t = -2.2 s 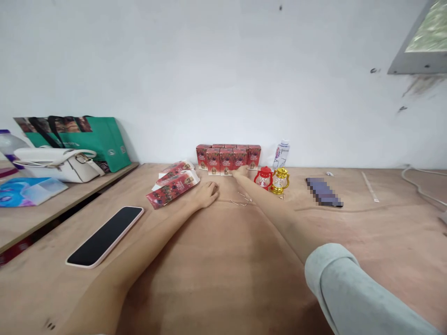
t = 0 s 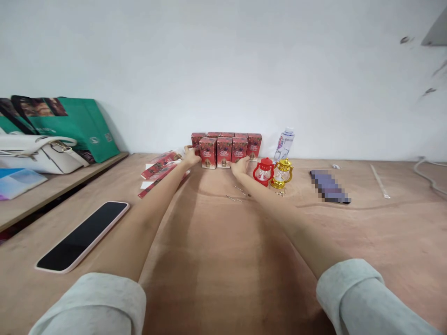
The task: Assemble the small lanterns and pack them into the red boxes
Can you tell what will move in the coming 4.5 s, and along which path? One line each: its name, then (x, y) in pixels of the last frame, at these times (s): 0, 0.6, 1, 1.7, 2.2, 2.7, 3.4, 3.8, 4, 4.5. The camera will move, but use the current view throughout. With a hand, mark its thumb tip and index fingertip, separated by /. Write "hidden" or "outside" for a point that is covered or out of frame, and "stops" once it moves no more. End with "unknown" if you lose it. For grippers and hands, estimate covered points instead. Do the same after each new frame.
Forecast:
small red lantern: (263, 172) (263, 172) (263, 172) (263, 172) (263, 172) (263, 172) (263, 177) (254, 174) (223, 201) (215, 209)
red lantern box: (208, 153) (203, 152) (199, 151) stops
red lantern box: (224, 152) (219, 152) (214, 151) stops
red lantern box: (240, 152) (234, 151) (228, 150) stops
right hand: (228, 162)/(244, 156) (225, 161)/(239, 155) (218, 163)/(231, 155) (218, 162)/(232, 154) (247, 169)/(238, 156) (262, 177)/(248, 168) (268, 170)/(261, 168) (262, 182)/(261, 174) (215, 217)/(224, 196) (233, 211)/(236, 197)

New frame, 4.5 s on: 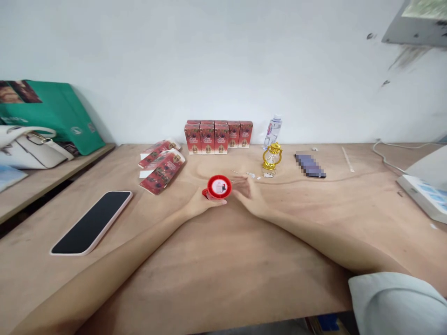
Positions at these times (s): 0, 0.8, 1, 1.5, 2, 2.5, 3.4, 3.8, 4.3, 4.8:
silver button battery: hidden (244, 178) (237, 188) (231, 191) (229, 190) (229, 188) (236, 196) (234, 194) stops
left hand: (226, 203)/(224, 191) (229, 204)/(227, 189) (227, 201)/(225, 192) (225, 194)/(220, 186) (218, 194)/(219, 186) (218, 192)/(216, 186) (212, 198)/(217, 193) (213, 198)/(218, 192) (214, 197)/(219, 191) (222, 197)/(220, 191)
right hand: (233, 189)/(234, 178) (246, 175)/(244, 178) (242, 186)/(236, 188) (235, 193)/(232, 196) (232, 193)/(232, 196) (234, 192)/(229, 192) (240, 197)/(235, 204) (239, 198)/(236, 206) (238, 196)/(235, 203) (239, 195)/(234, 200)

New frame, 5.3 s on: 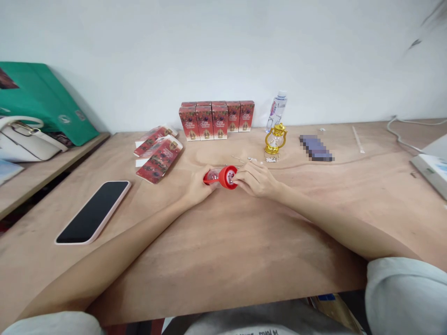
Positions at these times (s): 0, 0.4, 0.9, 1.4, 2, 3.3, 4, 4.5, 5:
small red lantern: (221, 177) (220, 177) (221, 175) (222, 177) (222, 177) (214, 167) (217, 172) stops
silver button battery: hidden hidden hidden hidden (248, 159) (232, 167) (228, 169) hidden hidden
left hand: (222, 182)/(220, 177) (220, 182)/(218, 176) (218, 181)/(217, 175) (219, 181)/(215, 178) (222, 182)/(217, 177) (212, 176)/(209, 172) (214, 178)/(213, 172) stops
right hand: (236, 182)/(233, 183) (237, 181)/(231, 181) (257, 163)/(253, 154) (254, 163)/(248, 164) (248, 158)/(247, 159) (236, 167)/(231, 168) (235, 170)/(227, 170) (254, 162)/(252, 158) (253, 162)/(249, 163)

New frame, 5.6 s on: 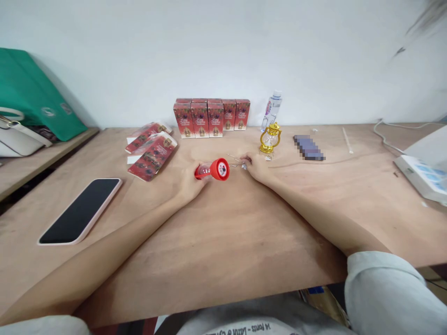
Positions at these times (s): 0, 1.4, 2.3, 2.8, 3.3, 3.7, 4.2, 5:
silver button battery: (242, 159) (224, 169) (224, 171) (224, 171) (217, 165) (217, 162) (223, 170) (224, 173)
right hand: (245, 161)/(239, 160) (229, 173)/(221, 171) (228, 173)/(223, 174) (227, 175)/(223, 175) (222, 180)/(214, 166) (221, 182)/(214, 164) (227, 174)/(222, 174) (227, 173)/(225, 176)

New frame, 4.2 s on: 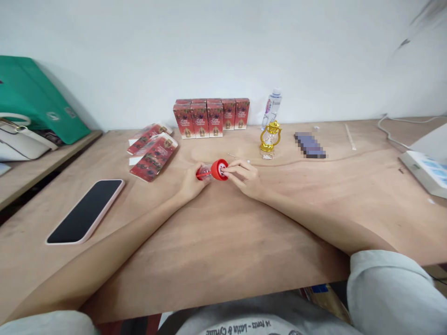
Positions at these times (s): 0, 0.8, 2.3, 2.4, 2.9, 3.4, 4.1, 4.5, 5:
small red lantern: (212, 171) (214, 172) (204, 165) (204, 166) (206, 167) (206, 167) (209, 170) stops
right hand: (227, 173)/(222, 173) (227, 172)/(224, 175) (234, 170)/(229, 163) (235, 169)/(231, 163) (236, 169)/(230, 161) (237, 166)/(231, 160) (234, 159)/(238, 155) (236, 159)/(241, 153) (236, 160)/(236, 156)

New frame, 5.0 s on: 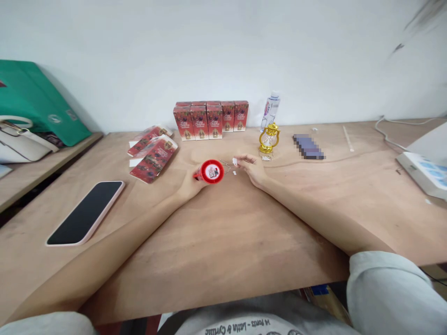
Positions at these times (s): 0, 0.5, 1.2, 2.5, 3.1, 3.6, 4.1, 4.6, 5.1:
white battery cover: (235, 161) (236, 161) (227, 159) (215, 177) (216, 177) (213, 170) (218, 182) (215, 171) (214, 170)
right hand: (235, 161)/(235, 158) (234, 162)/(236, 158) (230, 156)/(234, 151) (218, 172)/(210, 164) (218, 175)/(208, 173) (220, 168)/(214, 169) (224, 175)/(217, 179) (228, 167)/(229, 166) (232, 179)/(235, 175)

